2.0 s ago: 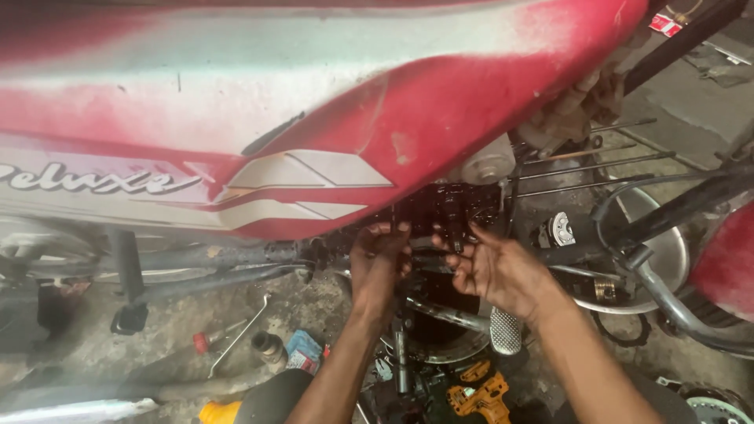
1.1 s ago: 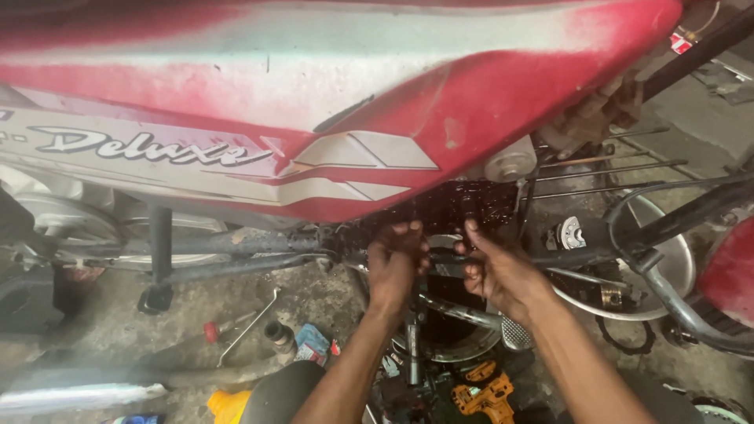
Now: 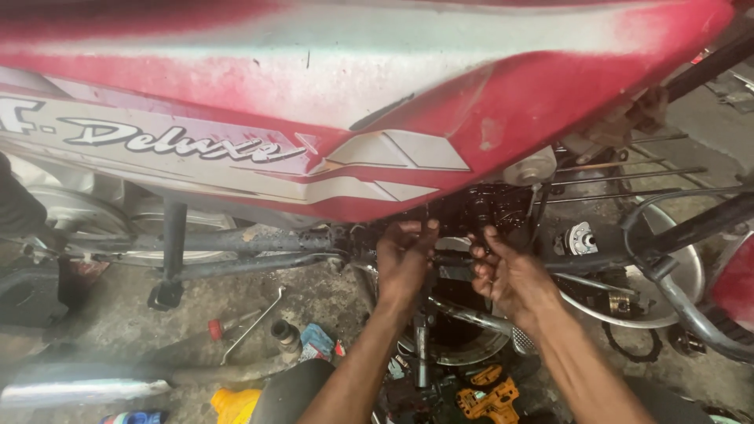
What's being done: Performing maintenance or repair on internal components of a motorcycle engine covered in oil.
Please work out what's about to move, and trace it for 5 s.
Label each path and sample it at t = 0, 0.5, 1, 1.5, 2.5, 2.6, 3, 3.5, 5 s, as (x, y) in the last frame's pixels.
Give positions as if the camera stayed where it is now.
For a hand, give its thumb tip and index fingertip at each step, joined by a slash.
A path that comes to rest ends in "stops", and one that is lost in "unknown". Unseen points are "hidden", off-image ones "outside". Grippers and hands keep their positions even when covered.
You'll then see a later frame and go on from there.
left hand: (433, 226)/(426, 228) (399, 236)/(385, 223) (384, 233)/(377, 224) (388, 229)/(388, 228) (378, 217)/(372, 205) (382, 213)/(374, 206) (385, 210)/(380, 210) (377, 214)/(371, 215) (361, 229)/(358, 236)
right hand: (490, 231)/(475, 245) (456, 218)/(451, 206) (422, 186)/(422, 170) (439, 155)/(440, 145) (434, 173)/(444, 153) (437, 171)/(447, 153) (442, 174)/(458, 143) (431, 177)/(445, 147) (434, 158)/(436, 150)

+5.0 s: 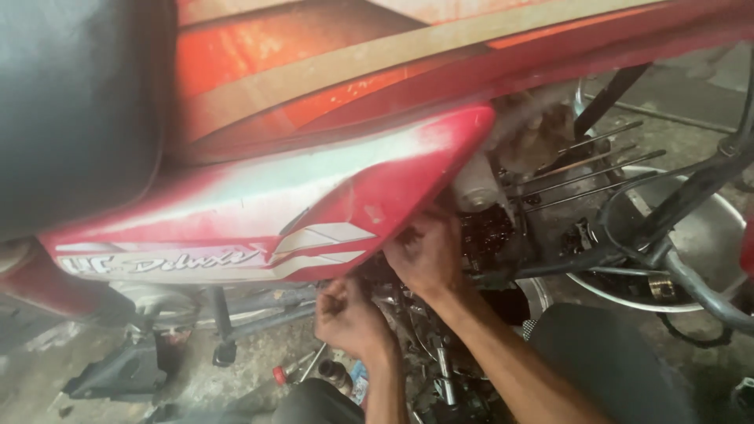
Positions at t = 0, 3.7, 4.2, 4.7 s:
right hand: (372, 212)/(376, 203) outside outside outside

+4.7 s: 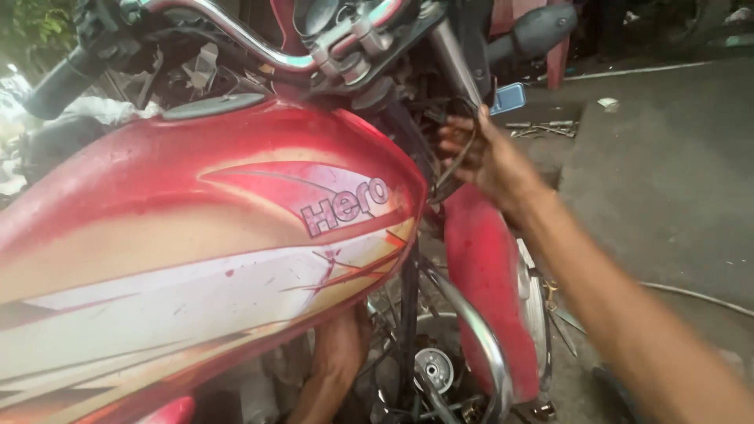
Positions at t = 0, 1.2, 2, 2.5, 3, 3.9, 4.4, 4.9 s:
black control cable: (468, 147) (552, 136) (598, 94) (630, 64) (588, 92) (630, 75) (647, 43) (667, 96)
left hand: (360, 306)/(362, 285) (384, 317)/(381, 302) (176, 336)/(179, 330) (182, 173)/(185, 177) (192, 171)/(191, 182) (214, 164)/(205, 167) (210, 168)/(197, 165) (209, 173)/(205, 180)
right hand: (477, 109)/(451, 126) (570, 123)/(525, 144) unknown

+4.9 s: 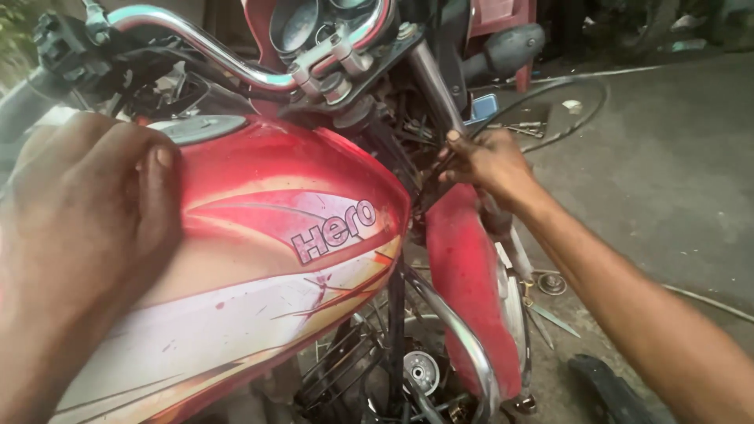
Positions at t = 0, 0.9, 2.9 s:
black control cable: (601, 94) (575, 56) hidden
left hand: (170, 155)/(166, 163) (438, 119)/(426, 110) unknown
right hand: (445, 129)/(441, 149) (415, 168)/(413, 169) (456, 176)/(452, 151)

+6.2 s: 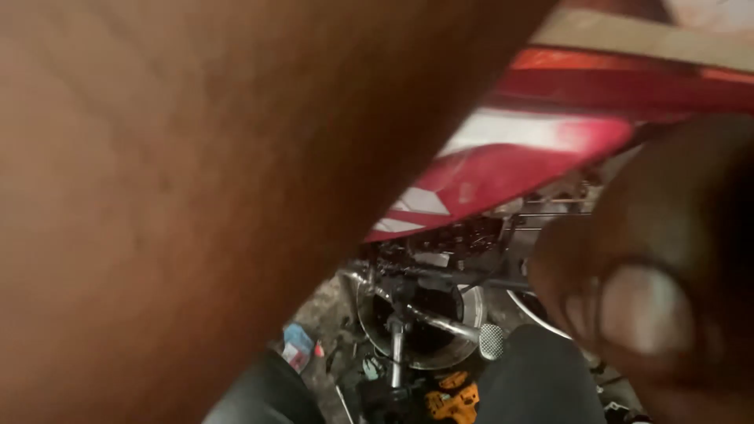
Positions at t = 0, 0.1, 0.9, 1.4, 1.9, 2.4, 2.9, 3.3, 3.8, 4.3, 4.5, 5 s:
left hand: (310, 56)/(311, 66) (294, 41)/(298, 56) (349, 276)/(356, 267) (379, 247)/(357, 243) (357, 245)/(379, 253) (360, 246)/(371, 249) (371, 244)/(357, 247) (360, 243)/(369, 256) (354, 242)/(372, 252) (367, 246)/(362, 249) (364, 252)/(373, 252) (368, 244)/(367, 250)

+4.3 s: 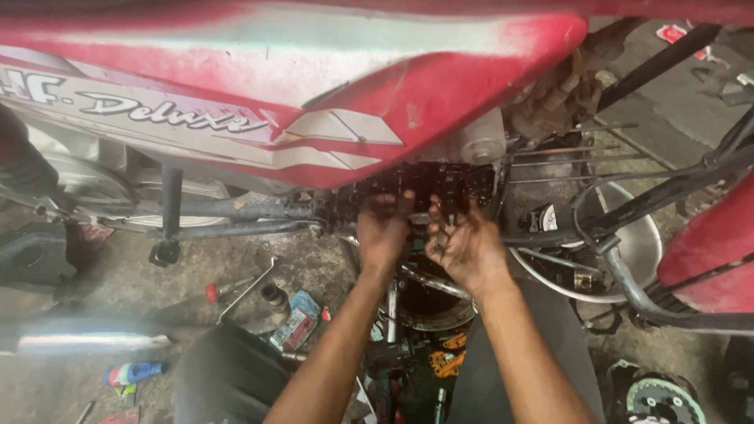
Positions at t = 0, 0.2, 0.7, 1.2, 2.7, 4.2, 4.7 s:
left hand: (403, 196)/(397, 200) (399, 202)/(408, 203) (404, 194)/(402, 201) (396, 192)/(391, 198) (382, 200)/(404, 207) (393, 210)/(389, 185) (388, 206)/(389, 184)
right hand: (461, 203)/(435, 201) (459, 203)/(444, 205) (464, 202)/(433, 209) (453, 204)/(438, 203) (449, 206)/(437, 208) (409, 240)/(411, 202) (400, 243)/(411, 191)

